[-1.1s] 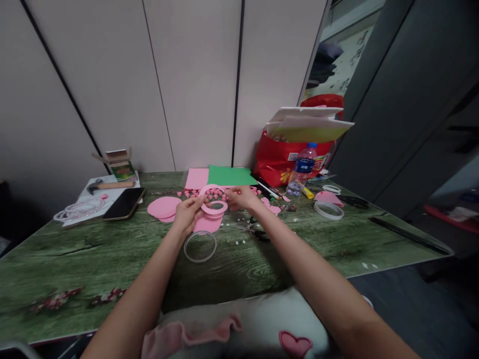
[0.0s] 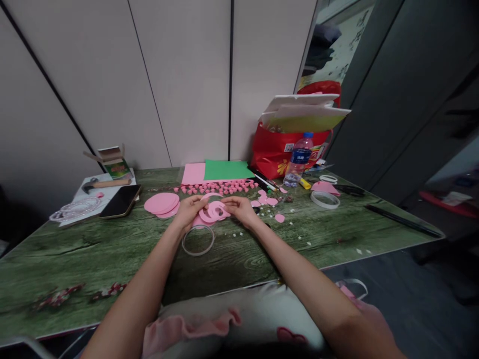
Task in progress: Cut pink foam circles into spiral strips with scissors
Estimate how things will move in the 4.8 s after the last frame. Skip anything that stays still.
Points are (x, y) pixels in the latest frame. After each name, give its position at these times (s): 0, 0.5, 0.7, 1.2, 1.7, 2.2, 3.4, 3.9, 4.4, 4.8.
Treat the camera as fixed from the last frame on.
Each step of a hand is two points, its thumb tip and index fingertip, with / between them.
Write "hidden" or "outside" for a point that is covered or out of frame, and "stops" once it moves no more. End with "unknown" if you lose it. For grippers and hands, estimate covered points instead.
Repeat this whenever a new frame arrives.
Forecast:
pink foam spiral: (215, 210) (219, 212) (220, 214) (221, 217) (218, 213) (219, 217) (222, 230) stops
left hand: (211, 200)/(209, 203) (215, 206)/(212, 207) (217, 208)/(214, 209) (219, 207)/(216, 207) (213, 203)/(210, 202) (215, 203)/(213, 204) (220, 206)/(217, 211) stops

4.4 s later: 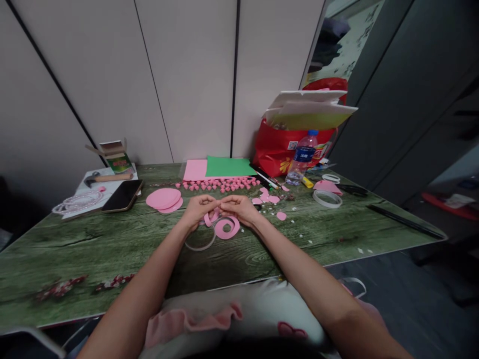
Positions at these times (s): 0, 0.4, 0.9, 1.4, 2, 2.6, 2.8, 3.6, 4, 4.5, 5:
pink foam spiral: (224, 225) (224, 226) (223, 226) (223, 226) (223, 225) (224, 225) (224, 225) (224, 228) (223, 231) (220, 224) (207, 217)
black-handled scissors: (258, 208) (258, 208) (258, 208) (258, 208) (258, 208) (258, 208) (258, 208) (258, 208) (258, 208) (261, 224) (251, 210)
left hand: (222, 202)/(217, 206) (221, 202)/(217, 206) (220, 202)/(217, 205) (220, 202)/(218, 206) (219, 202)/(217, 206) (221, 203)/(218, 207) (221, 203)/(220, 207) (222, 204)/(220, 215) (224, 211)/(220, 218) (209, 195)/(207, 203) (181, 181)/(182, 188)
right hand: (222, 208)/(220, 203) (222, 205)/(219, 203) (222, 203)/(218, 202) (222, 204)/(221, 203) (223, 203)/(222, 198) (223, 204)/(224, 196) (223, 204)/(224, 196) (219, 213)/(219, 200) (210, 225)/(209, 199) (253, 221)/(244, 212) (245, 210)/(245, 205)

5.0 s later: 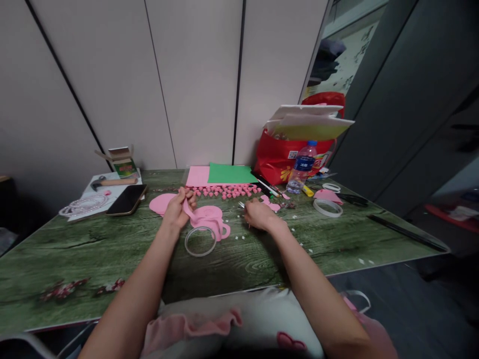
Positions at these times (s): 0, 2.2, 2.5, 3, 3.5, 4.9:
black-handled scissors: (252, 216) (271, 222) (251, 222) hidden hidden hidden
left hand: (186, 186)/(186, 194) (188, 188)/(188, 195) (203, 193)/(202, 200) (217, 202)/(215, 211) (214, 200)/(217, 199) (224, 225)/(226, 215)
right hand: (247, 216)/(247, 211) (265, 203)/(260, 200) (239, 207)/(235, 206) (216, 206)/(217, 201) (228, 195)/(224, 195) (237, 200)/(240, 198)

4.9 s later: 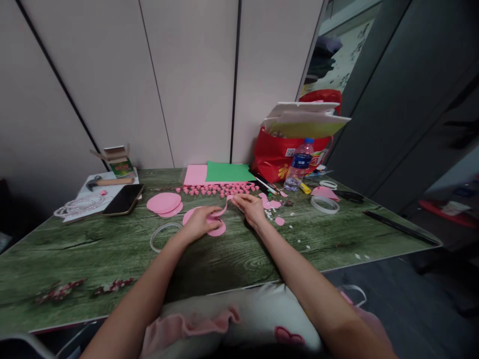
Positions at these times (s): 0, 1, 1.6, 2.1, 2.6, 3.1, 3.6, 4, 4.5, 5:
left hand: (222, 223)/(224, 214) (220, 213)/(219, 207) stops
right hand: (235, 198)/(237, 197) (222, 209)/(221, 206) (223, 210)/(224, 206) stops

